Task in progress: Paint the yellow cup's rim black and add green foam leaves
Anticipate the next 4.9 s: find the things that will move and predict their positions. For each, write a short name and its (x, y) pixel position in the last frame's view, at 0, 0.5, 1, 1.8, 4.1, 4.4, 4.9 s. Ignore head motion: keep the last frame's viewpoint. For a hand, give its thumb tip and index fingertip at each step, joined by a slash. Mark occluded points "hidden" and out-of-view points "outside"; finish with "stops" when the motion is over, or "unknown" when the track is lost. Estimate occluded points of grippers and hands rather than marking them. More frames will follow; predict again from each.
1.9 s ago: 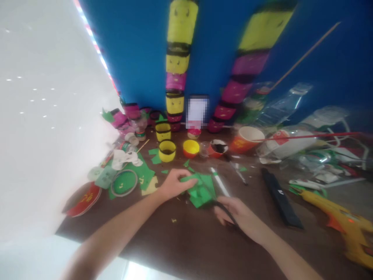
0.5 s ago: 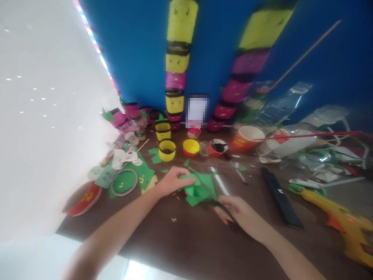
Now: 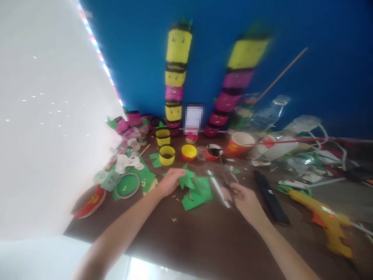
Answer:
black scissors: (228, 187) (243, 185) (245, 189) stops
green foam leaf cutout: (187, 180) (190, 172) (187, 170) (170, 171) (199, 181) stops
green foam offcut: (189, 202) (189, 202) (189, 202) (172, 192) (152, 193) stops
yellow hot glue gun: (326, 218) (326, 218) (326, 218) (326, 218) (331, 231) (247, 210) (231, 203)
left hand: (187, 173)/(190, 176) (189, 172)/(187, 174) (182, 173)/(181, 175) (166, 177)/(166, 178) (193, 185)/(189, 182) stops
right hand: (220, 190)/(226, 195) (242, 195)/(254, 203) (212, 207)/(201, 195) (182, 186)/(179, 179) (295, 227)/(300, 233) (238, 216)/(241, 222) (227, 211)/(228, 216)

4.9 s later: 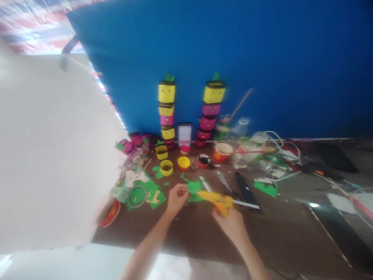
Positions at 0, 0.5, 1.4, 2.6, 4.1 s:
yellow hot glue gun: (219, 201) (219, 201) (222, 202) (222, 202) (233, 204)
right hand: (215, 208)/(217, 211) (216, 209)/(216, 211) (220, 211)/(217, 209) (219, 210)/(218, 212) (223, 212)/(221, 208)

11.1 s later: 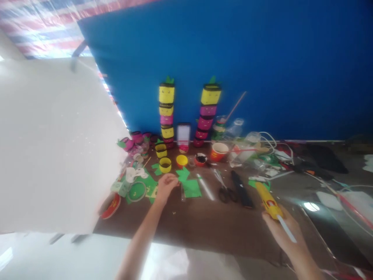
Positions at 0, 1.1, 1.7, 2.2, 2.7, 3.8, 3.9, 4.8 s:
green foam leaf cutout: (183, 175) (183, 177) (185, 188) (182, 188) (190, 193) (201, 163) (194, 166) (186, 176)
yellow hot glue gun: (270, 204) hidden (250, 210) stops
yellow cup with black rim: (165, 165) (165, 165) (165, 165) (165, 165) (165, 165) (185, 193) (188, 199) (189, 198)
left hand: (178, 179)/(175, 178) (176, 180)/(174, 175) (177, 197)/(174, 185) (174, 195)/(171, 187) (169, 172)/(155, 158) (183, 209)/(175, 162) (185, 216)/(179, 164) (183, 218)/(178, 165)

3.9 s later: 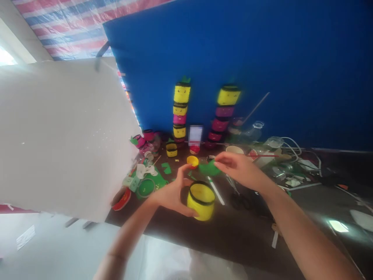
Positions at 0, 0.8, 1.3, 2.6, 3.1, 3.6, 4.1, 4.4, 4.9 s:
green foam leaf cutout: (209, 168) (199, 177) (198, 177) (200, 175) (199, 178) (203, 182) (179, 161) stops
yellow cup with black rim: (201, 201) (202, 200) (201, 200) (199, 194) (196, 184) (198, 185) (181, 172) (179, 169) (177, 170)
left hand: (198, 217)/(192, 165) (195, 219)/(191, 166) (196, 218)/(191, 166) (197, 209)/(194, 181) (189, 186)/(194, 175) (190, 186)/(196, 177) (184, 182)/(172, 161) (181, 176)/(169, 159) (177, 177)/(170, 153)
right hand: (212, 163)/(214, 164) (202, 173)/(205, 175) (202, 174)/(204, 176) (209, 164)/(204, 177) (209, 188)/(203, 175) (202, 195)/(195, 183) (224, 194)/(216, 175) (232, 204)/(225, 187) (237, 214)/(233, 197)

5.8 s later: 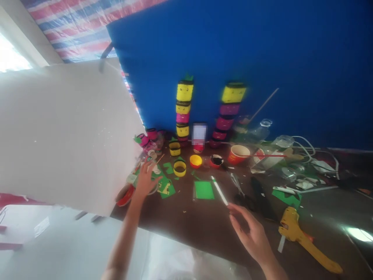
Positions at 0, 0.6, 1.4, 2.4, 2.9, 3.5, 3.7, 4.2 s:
white foam scrap: (154, 169) (154, 167) (156, 174) (154, 173) (151, 170) (152, 179) (152, 179) (147, 177)
left hand: (160, 176)/(156, 163) (151, 168)/(153, 168) (153, 172)/(156, 173) (150, 174)/(156, 173) (148, 172)/(150, 172) (149, 176)/(152, 177) (148, 179)/(152, 177) (171, 189)/(173, 183)
right hand: (231, 216)/(229, 206) (236, 219)/(231, 209) (237, 218)/(232, 209) (230, 216)/(227, 209) (229, 215)/(225, 209) (232, 201)/(229, 198) (225, 198)/(224, 200) (206, 194)/(206, 195)

